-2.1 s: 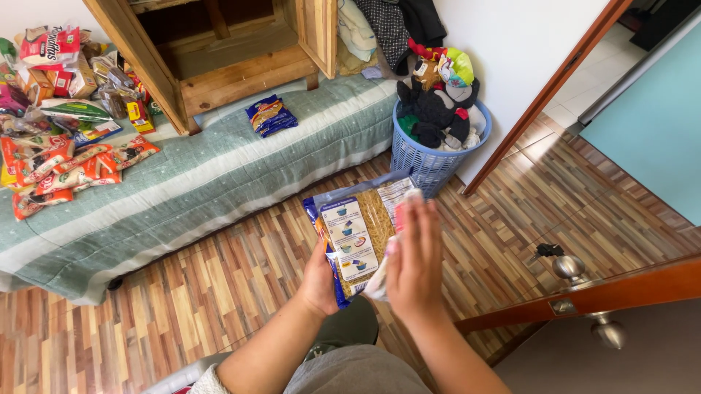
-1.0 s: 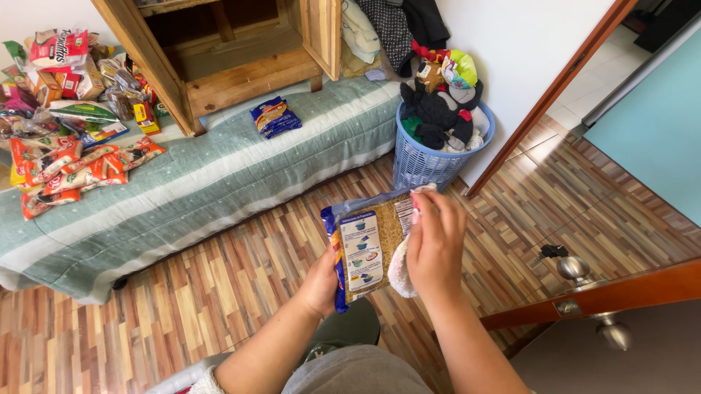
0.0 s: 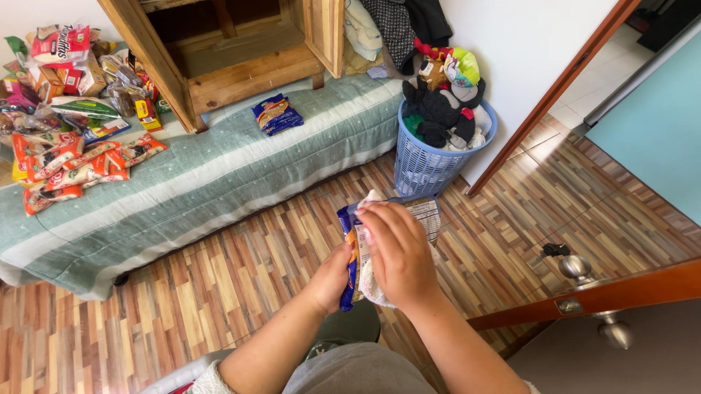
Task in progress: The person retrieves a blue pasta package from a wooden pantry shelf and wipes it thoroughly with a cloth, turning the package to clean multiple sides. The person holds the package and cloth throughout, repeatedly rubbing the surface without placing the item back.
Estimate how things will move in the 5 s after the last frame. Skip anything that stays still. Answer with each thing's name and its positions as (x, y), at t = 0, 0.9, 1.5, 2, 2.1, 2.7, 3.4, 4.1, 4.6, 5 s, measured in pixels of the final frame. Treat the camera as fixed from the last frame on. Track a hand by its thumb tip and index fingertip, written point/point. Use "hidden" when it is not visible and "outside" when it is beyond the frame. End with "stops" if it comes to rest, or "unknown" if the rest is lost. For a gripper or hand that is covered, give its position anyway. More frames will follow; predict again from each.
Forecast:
blue pasta package: (387, 248) (382, 238) (364, 234) (350, 223) (346, 222) (359, 237) (358, 239) (365, 226) (361, 232) (358, 220)
white cloth with red print: (371, 252) (384, 249) (408, 261) (407, 274) (419, 259) (398, 221) (389, 223) (347, 238) (403, 203) (344, 237)
left hand: (357, 237)/(378, 249) (340, 229)/(375, 233) (322, 222)/(365, 223) (299, 209)/(345, 206) (296, 209)/(343, 204) (318, 222)/(366, 224) (318, 223)/(364, 227) (320, 212)/(363, 218) (320, 215)/(363, 219) (314, 216)/(364, 216)
right hand: (368, 233)/(355, 213) (348, 261)/(339, 232) (418, 218)/(419, 198) (430, 231)/(419, 258) (458, 219)/(427, 226) (393, 225)/(412, 222) (393, 235)/(392, 212) (336, 258)/(320, 238) (411, 209)/(406, 182) (339, 270)/(317, 247)

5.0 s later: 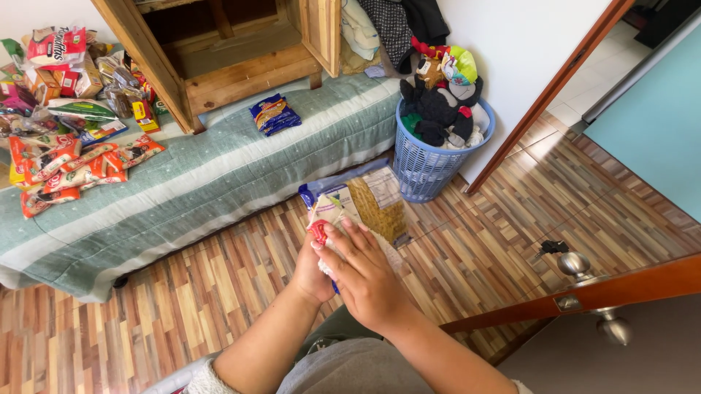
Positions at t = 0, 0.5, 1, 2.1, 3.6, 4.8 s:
blue pasta package: (356, 219) (363, 219) (371, 220) (371, 231) (367, 238) (375, 234)
white cloth with red print: (342, 235) (378, 226) (414, 272) (361, 244) (404, 221) (409, 238)
left hand: (312, 215)/(362, 215) (319, 225)/(344, 196) (325, 223)/(333, 208) (332, 229)/(343, 217) (328, 223)/(342, 210) (341, 219)/(353, 206)
right hand: (337, 268)/(315, 246) (351, 265)/(375, 204) (400, 243)/(400, 216) (355, 283)/(348, 238) (409, 224)/(412, 190) (428, 225)/(423, 192)

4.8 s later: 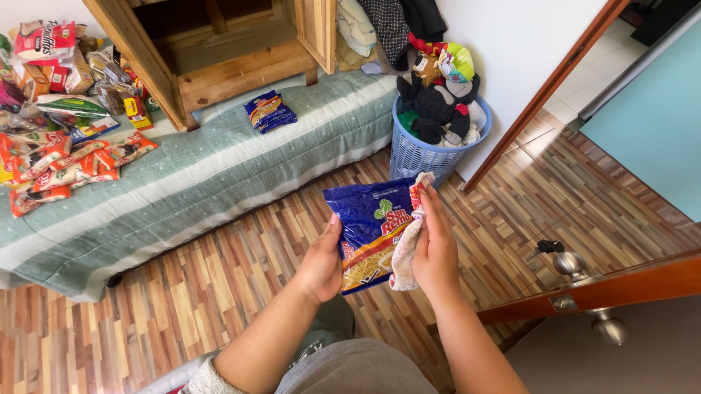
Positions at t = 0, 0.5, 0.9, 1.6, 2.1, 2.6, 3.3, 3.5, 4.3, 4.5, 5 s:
blue pasta package: (372, 233) (385, 233) (382, 231) (374, 210) (364, 212) (376, 211) (372, 213) (366, 212) (386, 223) (376, 222) (375, 229)
white cloth with red print: (407, 238) (361, 234) (418, 229) (357, 238) (420, 248) (385, 276) (395, 275) (418, 259) (353, 231) (357, 238) (430, 268)
left hand: (338, 218)/(351, 205) (356, 223)/(374, 217) (348, 216)/(359, 202) (330, 209)/(357, 218) (322, 206)/(352, 200) (336, 219)/(341, 196) (327, 224)/(332, 202) (319, 221)/(340, 206) (340, 220)/(356, 212) (341, 219)/(361, 222) (331, 209)/(349, 207)
right hand: (426, 224)/(422, 191) (367, 235)/(350, 212) (429, 215)/(430, 187) (358, 265)/(348, 239) (439, 223)/(430, 212) (399, 252)/(396, 240) (414, 241)/(412, 226) (439, 235)/(435, 225) (351, 260)/(342, 226) (360, 260)/(357, 230) (416, 220)/(399, 218)

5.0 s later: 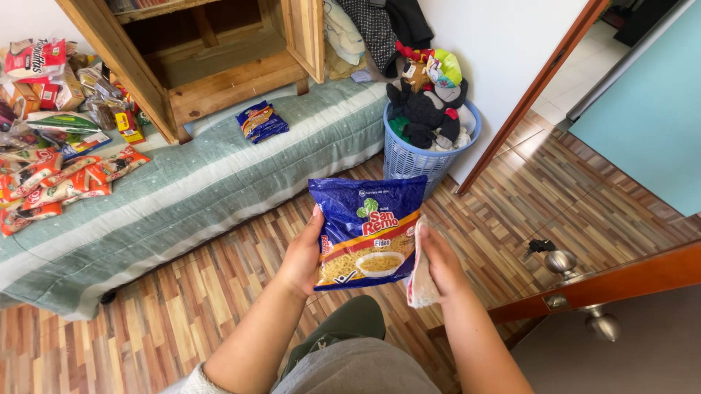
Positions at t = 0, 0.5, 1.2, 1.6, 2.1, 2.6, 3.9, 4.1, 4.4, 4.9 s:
blue pasta package: (367, 232) (385, 218) (346, 210) (351, 234) (355, 233) (365, 244) (349, 231) (353, 231) (344, 217) (332, 203)
white cloth with red print: (421, 268) (429, 262) (331, 264) (392, 232) (331, 259) (347, 234) (381, 235) (360, 238) (327, 260) (342, 273)
left hand: (322, 213)/(340, 211) (341, 213)/(327, 188) (313, 231)/(342, 229) (309, 225)/(352, 225) (302, 224)/(351, 230) (320, 222)/(359, 224) (313, 208)/(356, 216) (318, 213)/(360, 222) (299, 210)/(343, 217) (284, 212)/(325, 203)
right hand: (405, 221)/(389, 220) (401, 227)/(415, 225) (334, 291)/(333, 249) (387, 224)/(401, 190) (332, 281)/(314, 252) (340, 241)/(330, 210) (384, 217)/(390, 185) (342, 239)/(344, 206) (316, 293)/(298, 265) (329, 279)/(326, 266)

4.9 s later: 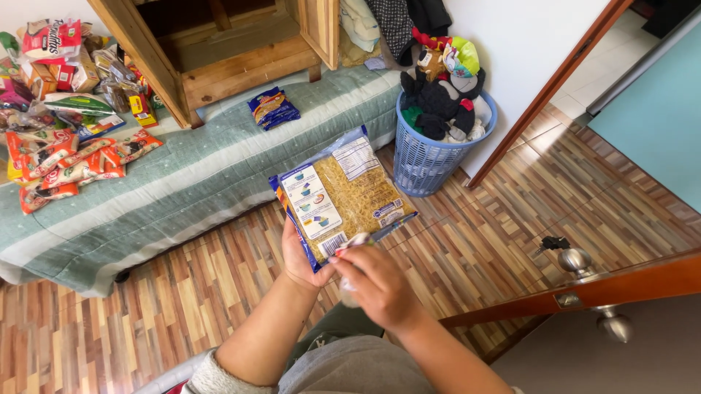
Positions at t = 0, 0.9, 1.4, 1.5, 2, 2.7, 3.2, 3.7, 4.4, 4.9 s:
blue pasta package: (342, 197) (344, 211) (373, 228) (376, 232) (371, 232) (364, 234) (359, 221) (380, 223) (386, 225) (353, 208)
white cloth with red print: (350, 268) (413, 243) (347, 242) (340, 245) (337, 254) (408, 232) (375, 242) (395, 275) (442, 256) (431, 237)
left hand: (293, 205)/(335, 197) (297, 198)/(339, 195) (336, 215)/(373, 219) (337, 218)/(375, 222) (340, 221)/(380, 226) (327, 218)/(367, 223) (323, 218)/(373, 206) (348, 215)/(353, 190) (356, 238)/(356, 219) (323, 217)/(321, 200)
right hand: (336, 274)/(335, 261) (430, 219)/(432, 209) (336, 265)/(333, 232) (332, 268)/(318, 238) (337, 274)/(325, 238) (415, 208)/(426, 182) (373, 252)/(376, 213) (376, 249)/(395, 215) (414, 228)/(431, 211) (432, 210)/(437, 203)

